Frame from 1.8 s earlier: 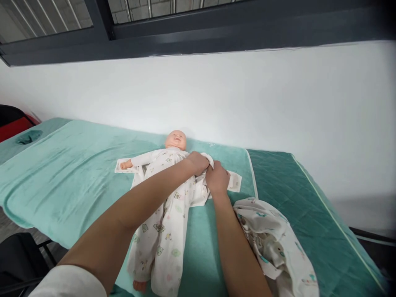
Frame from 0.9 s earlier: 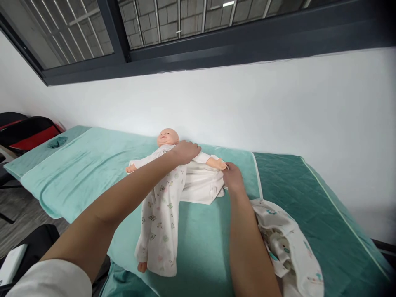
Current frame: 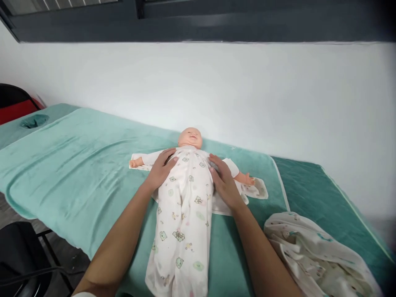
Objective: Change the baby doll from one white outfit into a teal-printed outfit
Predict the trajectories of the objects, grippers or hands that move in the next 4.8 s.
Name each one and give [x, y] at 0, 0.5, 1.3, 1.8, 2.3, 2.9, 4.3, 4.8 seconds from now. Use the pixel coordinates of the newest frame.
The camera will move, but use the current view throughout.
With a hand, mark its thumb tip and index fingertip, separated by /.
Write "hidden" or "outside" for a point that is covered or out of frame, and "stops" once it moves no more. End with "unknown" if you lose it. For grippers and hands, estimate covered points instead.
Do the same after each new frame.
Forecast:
white baby pants with green and pink print: [184, 219] [184, 224] [182, 229] [180, 238] [183, 219] [182, 220] [184, 210] [182, 215]
left hand: [178, 157]/[180, 150] [185, 164]/[180, 161] [172, 171]/[173, 172] [168, 193]/[166, 194] [176, 172]/[172, 173] [173, 198]/[169, 195] [174, 208]/[168, 205] [171, 205]/[167, 203]
right hand: [211, 168]/[208, 158] [194, 165]/[198, 156] [200, 187]/[211, 199] [201, 188]/[213, 203] [205, 180]/[210, 188] [204, 184]/[208, 188] [202, 193]/[204, 189] [181, 256]/[196, 219]

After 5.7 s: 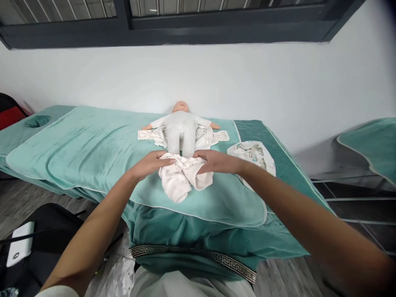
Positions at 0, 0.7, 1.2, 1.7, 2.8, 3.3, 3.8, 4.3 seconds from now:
baby doll with white cloth body: [181, 127] [181, 127] [181, 127] [181, 127] [181, 127] [181, 129] [152, 120] [131, 124]
white baby pants with green and pink print: [183, 174] [189, 156] [187, 162] [177, 147] hidden [162, 170] stops
left hand: [176, 161]/[171, 164] [181, 137]/[176, 125] [183, 136]/[179, 130] [167, 119]/[153, 119] unknown
right hand: [196, 172]/[192, 164] [197, 113]/[193, 119] [186, 123]/[199, 131] [189, 126]/[191, 119] [169, 136]/[166, 123] [181, 111]/[191, 111] [155, 106]/[161, 105] [153, 111]/[156, 118]

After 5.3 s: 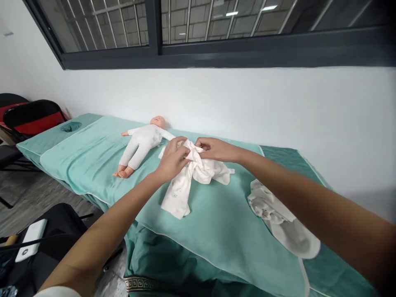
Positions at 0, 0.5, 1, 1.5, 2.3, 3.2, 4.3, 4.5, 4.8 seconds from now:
white baby shirt with pale print: [210, 170] [214, 172] [149, 174] [58, 226] [65, 240] stops
white baby pants with green and pink print: [180, 188] [192, 176] [136, 183] [44, 221] [44, 237] stops
teal-printed baby shirt: [290, 228] [290, 228] [290, 228] [290, 228] [290, 228] [275, 191] [238, 159] [233, 166] [229, 163]
teal-printed baby pants: [270, 205] [270, 205] [270, 205] [270, 205] [270, 205] [269, 186] [238, 171] [232, 170] [235, 168]
left hand: [190, 160]/[189, 156] [189, 153]/[194, 138] [150, 192]/[139, 167] [52, 228]/[35, 222] [102, 221]/[93, 211] [223, 177]/[223, 175] [204, 155]/[206, 155] [215, 159]/[215, 159] [197, 155]/[202, 154]
right hand: [195, 156]/[198, 152] [214, 174]/[206, 160] unknown

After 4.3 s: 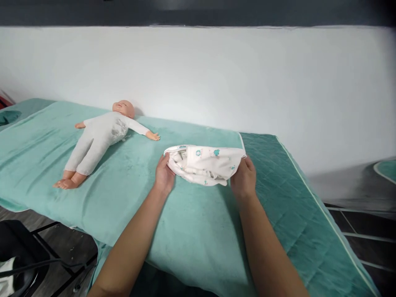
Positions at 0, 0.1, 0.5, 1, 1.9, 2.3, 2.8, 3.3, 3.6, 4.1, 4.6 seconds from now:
teal-printed baby shirt: [205, 163] [198, 173] [195, 169] [201, 182] [195, 174] [183, 169] [177, 167] [176, 170] [167, 181] hidden [117, 180]
teal-printed baby pants: [207, 174] [200, 174] [205, 171] [200, 175] [200, 175] [200, 176] [244, 163] [262, 200] [283, 231] stops
left hand: [171, 153]/[174, 152] [183, 158]/[184, 157] [164, 153]/[170, 151] [193, 169]/[190, 160] [163, 151]/[169, 149] [160, 152]/[158, 149] [145, 148]/[147, 143] [150, 149]/[153, 144] [155, 134]/[156, 136] [141, 149]/[144, 152] [82, 130]/[99, 118]
right hand: [232, 156]/[229, 158] [201, 172]/[203, 158] [214, 163]/[216, 164] [199, 172]/[204, 158] unknown

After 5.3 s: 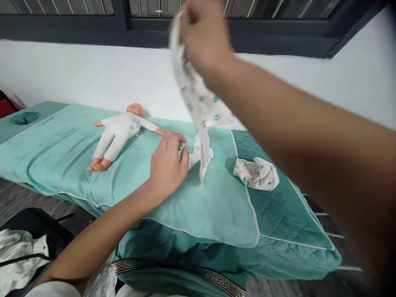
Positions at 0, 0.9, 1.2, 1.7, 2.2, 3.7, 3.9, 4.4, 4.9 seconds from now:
teal-printed baby shirt: [199, 107] [179, 170] [191, 156] [197, 154] [187, 166] [185, 160] stops
left hand: [187, 151]/[191, 146] [167, 150]/[169, 150] [176, 128]/[179, 124] [161, 133]/[161, 134] [160, 141]/[158, 139] [176, 154]/[171, 146] [174, 165]/[171, 156] [146, 158]/[143, 150] [134, 141]/[135, 140]
right hand: [181, 21]/[166, 56] [182, 146]/[181, 146] [205, 125]/[201, 125] [249, 138]/[236, 139] [211, 146]/[207, 142] [187, 157]/[192, 149] [188, 167]/[193, 157] [182, 187]/[184, 171] [167, 154]/[172, 146]

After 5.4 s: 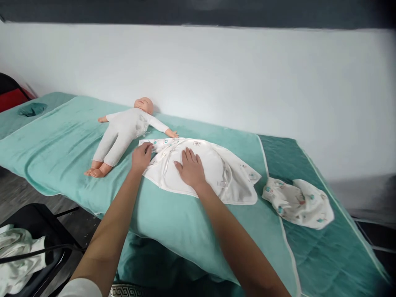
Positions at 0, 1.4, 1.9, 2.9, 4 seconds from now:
baby doll with white cloth body: [129, 125] [129, 125] [129, 125] [142, 129] [197, 154]
teal-printed baby shirt: [199, 169] [201, 170] [199, 172] [175, 168] [175, 168]
left hand: [149, 147]/[152, 145] [146, 163]/[147, 156] [140, 171]/[148, 169] [129, 131]/[135, 138] unknown
right hand: [176, 163]/[183, 152] [167, 146]/[166, 140] [172, 176]/[175, 162] [149, 108]/[162, 107] [206, 127]/[212, 126]

